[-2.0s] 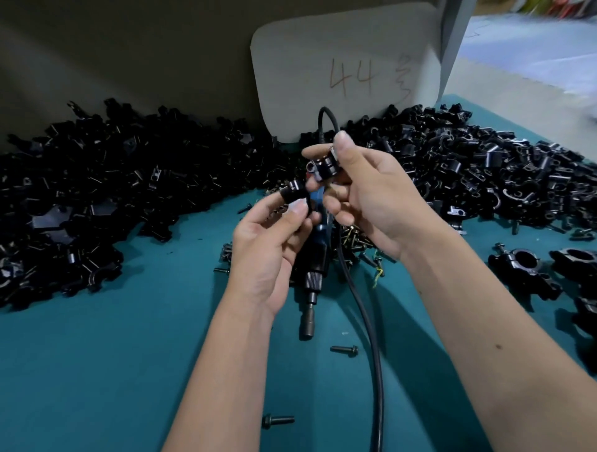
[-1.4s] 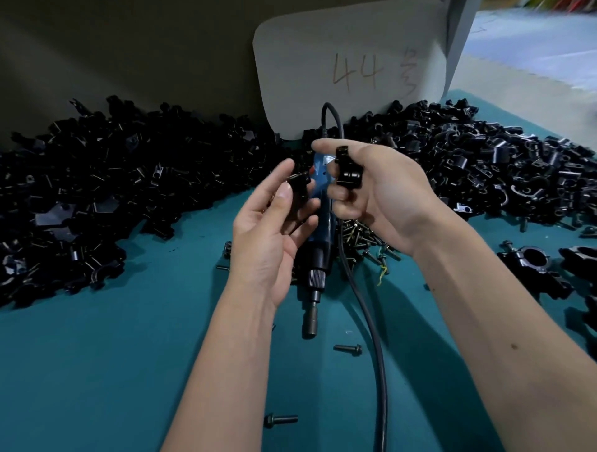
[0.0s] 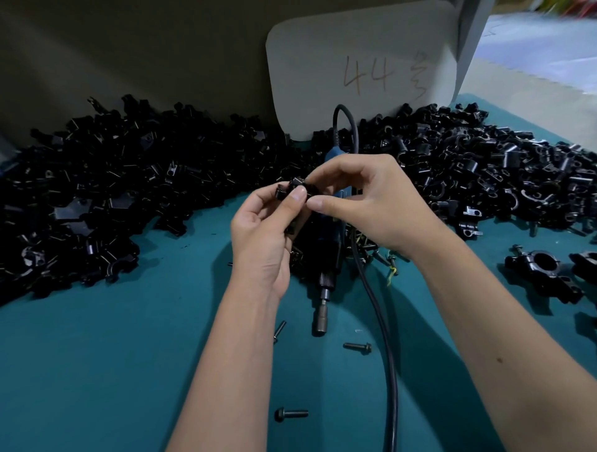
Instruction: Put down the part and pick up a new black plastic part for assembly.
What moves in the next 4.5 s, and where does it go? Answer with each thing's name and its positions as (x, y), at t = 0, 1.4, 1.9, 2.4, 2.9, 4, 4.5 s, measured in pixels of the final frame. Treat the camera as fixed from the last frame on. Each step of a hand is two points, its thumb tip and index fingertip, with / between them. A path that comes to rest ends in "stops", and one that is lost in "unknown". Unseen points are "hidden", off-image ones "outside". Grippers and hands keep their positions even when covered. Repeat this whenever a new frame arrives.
black clamp body: (292, 200) (315, 203) (309, 202) (315, 204) (325, 203) (319, 203) (319, 201)
black curved clamp cap: (304, 188) (323, 189) (314, 193) (323, 193) (332, 193) hidden hidden
dark metal screw: hidden hidden hidden (359, 181) (322, 182) (323, 189) (322, 184)
left hand: (303, 194)/(294, 189) (322, 201)/(317, 190) (310, 195)/(305, 192) (315, 195)/(314, 190) (328, 198)/(324, 188) (330, 205)/(326, 191) (330, 204)/(326, 190)
right hand: (312, 203)/(311, 185) (332, 208)/(328, 189) (378, 261)/(389, 254) (360, 190)/(360, 179) (330, 177)/(334, 170) (326, 181)/(355, 210) (326, 173)/(357, 204)

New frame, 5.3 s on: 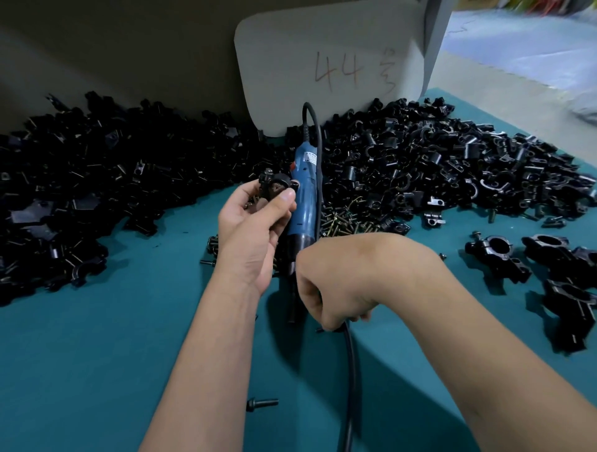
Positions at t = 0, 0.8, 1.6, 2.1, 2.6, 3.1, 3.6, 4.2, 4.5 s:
black clamp body: (274, 191) (272, 193) (271, 194) (283, 196) (285, 197) (287, 190) stops
black curved clamp cap: (279, 182) (277, 184) (277, 185) (288, 186) (291, 188) (295, 180) stops
dark metal screw: (330, 329) (322, 333) (323, 338) (315, 182) (307, 181) hidden hidden hidden hidden
left hand: (291, 196)/(277, 185) (288, 195)/(275, 189) (285, 198)/(274, 192) (302, 204)/(287, 191) (303, 206)/(289, 191) (301, 195)/(289, 177) (302, 194)/(286, 178) (299, 194)/(292, 176) (304, 194)/(292, 176)
right hand: (324, 316)/(325, 321) (314, 294)/(324, 288) (301, 334)/(312, 312) (321, 191)/(327, 186) (312, 184)/(314, 182) (301, 172)/(298, 175) (296, 165)/(309, 178) (302, 161)/(289, 168) (299, 157)/(298, 172)

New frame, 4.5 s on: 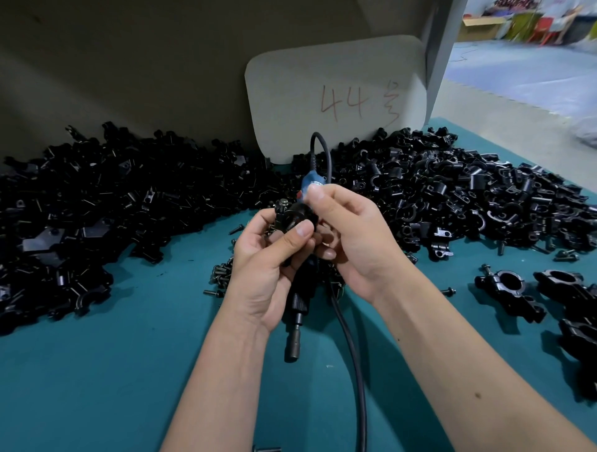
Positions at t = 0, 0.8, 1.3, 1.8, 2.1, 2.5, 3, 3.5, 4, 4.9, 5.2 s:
left hand: (310, 228)/(298, 209) (301, 217)/(302, 214) (304, 221)/(292, 214) (309, 224)/(301, 212) (307, 225)/(300, 212) (300, 234)/(301, 214) (311, 229)/(305, 211) (291, 218)/(296, 214) (292, 214)/(305, 216) (298, 225)/(307, 220) (292, 224)/(301, 221)
right hand: (305, 192)/(304, 206) (312, 195)/(325, 210) (302, 201)/(305, 205) (306, 205)/(317, 218) (305, 206)/(318, 221) (316, 191)/(344, 236) (326, 188)/(341, 238) (307, 206)/(306, 212) (297, 210)/(301, 219) (301, 190)/(323, 230) (303, 199)/(314, 223)

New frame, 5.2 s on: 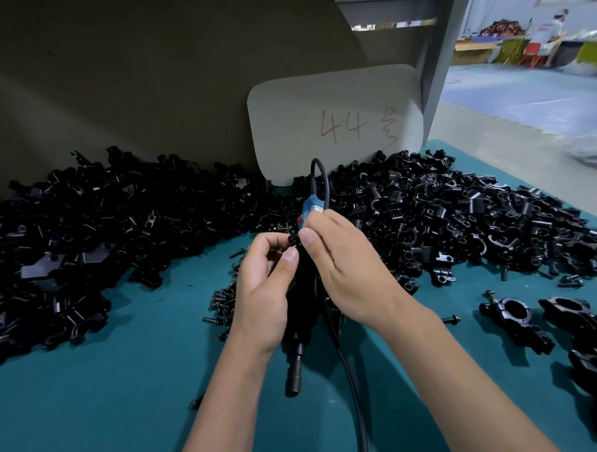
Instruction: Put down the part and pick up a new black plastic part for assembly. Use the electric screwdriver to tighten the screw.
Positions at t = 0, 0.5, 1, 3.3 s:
blue electric screwdriver: (304, 289) (304, 289) (305, 286) (437, 200)
black clamp body: (298, 249) (299, 253) (268, 251) (288, 272)
left hand: (293, 251)/(302, 247) (302, 250)/(307, 246) (255, 243)/(264, 244) (304, 271)/(293, 289)
right hand: (304, 227)/(315, 251) (310, 228)/(318, 255) (316, 232)/(325, 253) (449, 149)/(420, 191)

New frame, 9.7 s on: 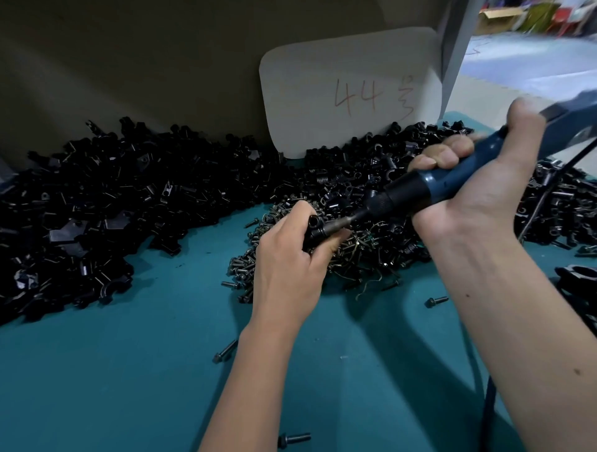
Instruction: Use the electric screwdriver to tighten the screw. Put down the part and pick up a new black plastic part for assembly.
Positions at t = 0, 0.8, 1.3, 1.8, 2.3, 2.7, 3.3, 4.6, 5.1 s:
blue electric screwdriver: hidden hidden (356, 222) (356, 245) stops
black clamp body: (312, 234) (242, 223) (255, 234) (306, 228) (428, 244) outside outside hidden hidden
second black curved clamp cap: hidden hidden hidden hidden hidden hidden hidden (312, 224) (337, 181)
second black clamp body: hidden hidden hidden hidden hidden hidden hidden (250, 224) (293, 195)
left hand: (341, 232)/(311, 239) (270, 203)/(261, 230) (241, 216)/(257, 235) (285, 209)/(306, 218) (398, 200)/(393, 225) (558, 262)/(554, 294) (462, 236)/(480, 240) (245, 234)/(247, 217) (300, 205)/(294, 181)

